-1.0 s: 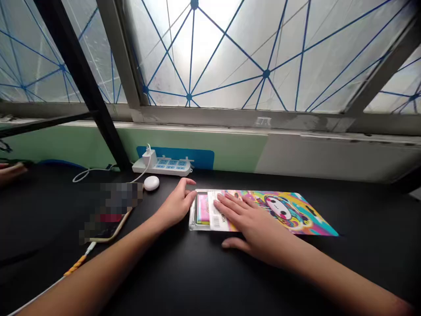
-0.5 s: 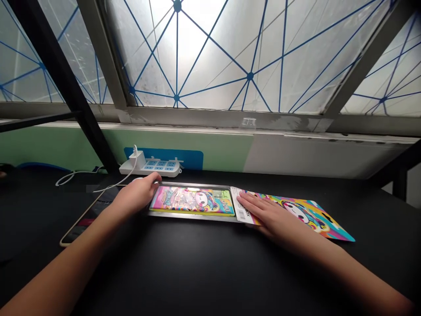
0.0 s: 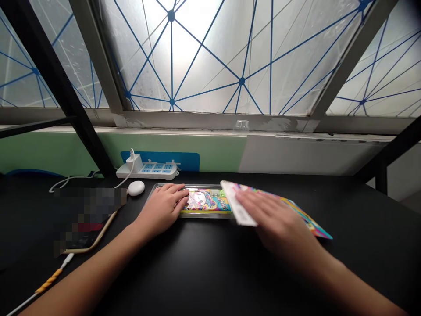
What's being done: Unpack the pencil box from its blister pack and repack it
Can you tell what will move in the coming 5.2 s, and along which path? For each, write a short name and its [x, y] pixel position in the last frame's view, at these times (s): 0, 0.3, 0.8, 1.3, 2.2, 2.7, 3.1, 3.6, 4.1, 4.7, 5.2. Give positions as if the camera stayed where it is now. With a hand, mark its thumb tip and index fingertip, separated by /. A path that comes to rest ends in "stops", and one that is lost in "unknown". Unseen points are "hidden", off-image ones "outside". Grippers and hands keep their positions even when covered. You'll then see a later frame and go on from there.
colorful printed backing card: [273, 209] [225, 273] [204, 236] [206, 238] [200, 213] stops
clear plastic blister tray: [201, 203] [203, 200] [203, 201] [207, 201] [203, 192] stops
green cartoon pencil box: [196, 200] [198, 198] [200, 199] [203, 199] [200, 198] [199, 196] [213, 232] [215, 249] [221, 252] [213, 253] [211, 245]
left hand: [187, 198]/[190, 194] [191, 197]/[196, 192] [191, 198]/[195, 193] [191, 195]/[196, 192] [188, 201]/[186, 189] [182, 201]/[180, 187] [171, 236]/[185, 229] [166, 271]/[171, 232] [168, 273]/[159, 213] [157, 253]/[163, 231] [164, 248]/[164, 230]
right hand: [262, 214]/[237, 199] [166, 298]/[161, 283] [151, 274]/[154, 233] [150, 272]/[157, 237] [216, 207]/[217, 191] [220, 199]/[222, 193] [252, 238]/[241, 228] [250, 266]/[241, 225] [254, 210]/[247, 216] [263, 280]/[257, 234] [254, 237]/[255, 231]

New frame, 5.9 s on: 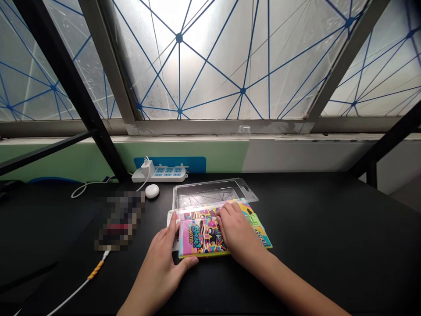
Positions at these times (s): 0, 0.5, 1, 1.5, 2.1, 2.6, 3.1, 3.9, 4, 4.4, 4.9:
colorful printed backing card: [214, 212] [214, 212] [214, 212] [214, 212] [214, 212] [214, 212] [214, 212] [220, 220] [223, 223] [226, 232] [234, 240]
green cartoon pencil box: [222, 233] [225, 229] [226, 230] [226, 226] [223, 222] [217, 184] [215, 187] [211, 186] stops
left hand: [189, 251]/[176, 212] [182, 267]/[186, 220] [187, 259]/[185, 219] [175, 242]/[183, 219] [195, 248]/[182, 210] [196, 197]/[188, 176] [195, 202]/[187, 186] [211, 197]/[204, 183] [209, 198]/[203, 183] [205, 197]/[201, 183] [203, 196]/[199, 185]
right hand: [220, 213]/[217, 220] [247, 256]/[241, 247] unknown

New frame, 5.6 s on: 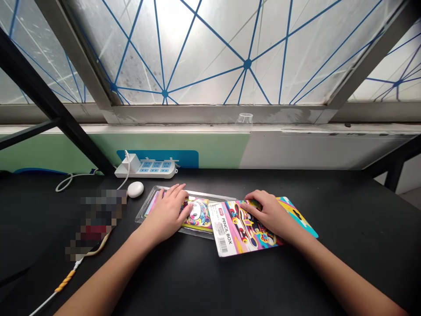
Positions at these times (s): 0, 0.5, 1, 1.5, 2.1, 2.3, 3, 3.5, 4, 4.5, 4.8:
colorful printed backing card: [262, 226] [278, 221] [281, 221] [260, 227] [257, 225] [238, 224] [226, 220] [222, 219] [212, 213] [205, 217] [209, 215]
clear plastic blister tray: [191, 213] [194, 214] [195, 216] [199, 232] [156, 236] [128, 232] hidden hidden [167, 196] [189, 210] [199, 205]
green cartoon pencil box: [187, 212] [190, 213] [190, 212] [198, 225] [178, 227] [163, 225] hidden hidden [203, 199] [200, 206] [205, 202]
left hand: [191, 204]/[189, 200] [191, 204]/[189, 200] [191, 204]/[189, 200] [196, 202]/[200, 204] [158, 184]/[176, 180] [156, 183]/[176, 179] [182, 195]/[182, 184] [185, 188]/[191, 192] [169, 188]/[176, 198] [154, 179]/[169, 189] [184, 190]/[182, 186]
right hand: [243, 203]/[246, 204] [257, 201]/[264, 205] [261, 199]/[268, 202] [245, 203]/[251, 209] [244, 213]/[244, 197] [225, 213]/[227, 197] [253, 202]/[252, 196] [247, 208]/[249, 205] unknown

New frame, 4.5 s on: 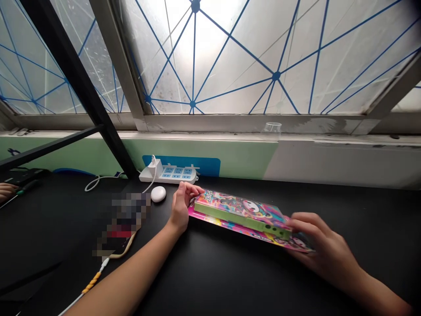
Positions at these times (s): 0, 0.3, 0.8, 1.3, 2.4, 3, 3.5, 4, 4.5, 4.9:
colorful printed backing card: [245, 228] [243, 228] [248, 227] [255, 221] [245, 212] [242, 218] [245, 222] [248, 224] [254, 224] [273, 226]
clear plastic blister tray: [245, 215] [243, 214] [249, 215] [253, 219] [241, 225] hidden hidden hidden hidden [193, 211]
green cartoon pencil box: [242, 214] [240, 213] [243, 212] [248, 215] [238, 224] hidden hidden hidden hidden [197, 210]
left hand: [182, 183]/[196, 196] [210, 198]/[207, 193] [222, 218]/[217, 198] [224, 210]/[217, 186] [204, 190]/[204, 210] [224, 245]/[222, 200] [223, 247]/[223, 201] [227, 253]/[226, 205] [224, 252]/[225, 204] [240, 261]/[233, 207]
right hand: [289, 238]/[286, 224] [276, 238]/[269, 209] [285, 223]/[278, 200] [287, 216]/[289, 192] [289, 237]/[282, 221] [276, 252]/[262, 222] [280, 254]/[263, 226] [267, 259]/[256, 227] [276, 257]/[262, 230] [256, 257]/[246, 220]

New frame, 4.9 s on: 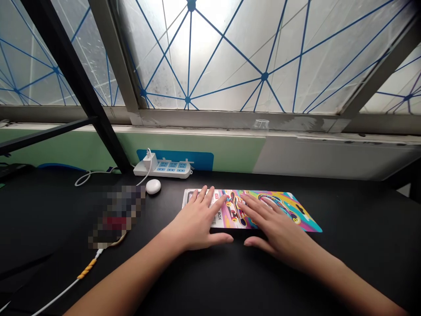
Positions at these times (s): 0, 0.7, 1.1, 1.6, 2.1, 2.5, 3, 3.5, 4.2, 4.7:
colorful printed backing card: [260, 210] [282, 217] [301, 219] [316, 242] [235, 249] [227, 244] [231, 222] stops
clear plastic blister tray: [187, 198] [216, 206] [225, 210] [215, 200] [231, 205] [228, 202] stops
green cartoon pencil box: [191, 197] [216, 208] [222, 209] [212, 198] [225, 203] [225, 202] [221, 201] [221, 203] [236, 239] [233, 246]
left hand: [231, 240]/[225, 195] [230, 224]/[221, 199] [225, 215]/[217, 200] [211, 204]/[207, 193] [219, 210]/[216, 193] [220, 211]/[214, 191] [220, 209]/[215, 190] [218, 206]/[214, 187] [197, 243]/[213, 235] [190, 262]/[190, 225]
right hand: [244, 237]/[237, 205] [241, 233]/[231, 207] [269, 223]/[251, 210] [293, 251]/[268, 231] [190, 259]/[183, 240] [211, 233]/[206, 235] [235, 208]/[233, 193] [234, 212]/[234, 193] [289, 270]/[268, 253] [267, 275]/[265, 235]

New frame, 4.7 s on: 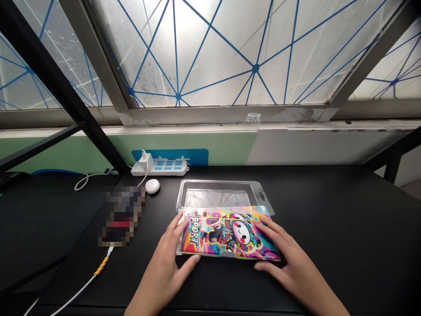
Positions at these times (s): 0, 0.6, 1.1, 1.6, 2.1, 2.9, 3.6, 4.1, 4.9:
green cartoon pencil box: [229, 236] [236, 240] [235, 245] [236, 237] [227, 242] [225, 234] [229, 235] [232, 238] [225, 190]
left hand: [192, 252]/[190, 222] [190, 249]/[182, 214] [188, 249]/[186, 218] [192, 246]/[189, 230] [191, 243]/[189, 223] [179, 238]/[189, 219] [189, 244]/[189, 220] [179, 246]/[184, 219] [199, 199]/[194, 180]
right hand: [258, 256]/[257, 224] [271, 217]/[267, 213] [267, 280]/[269, 232] [269, 232]/[268, 236] [251, 231]/[254, 220] [226, 242]/[224, 239] [274, 275]/[268, 232] [272, 251]/[273, 228] [249, 203]/[254, 183]

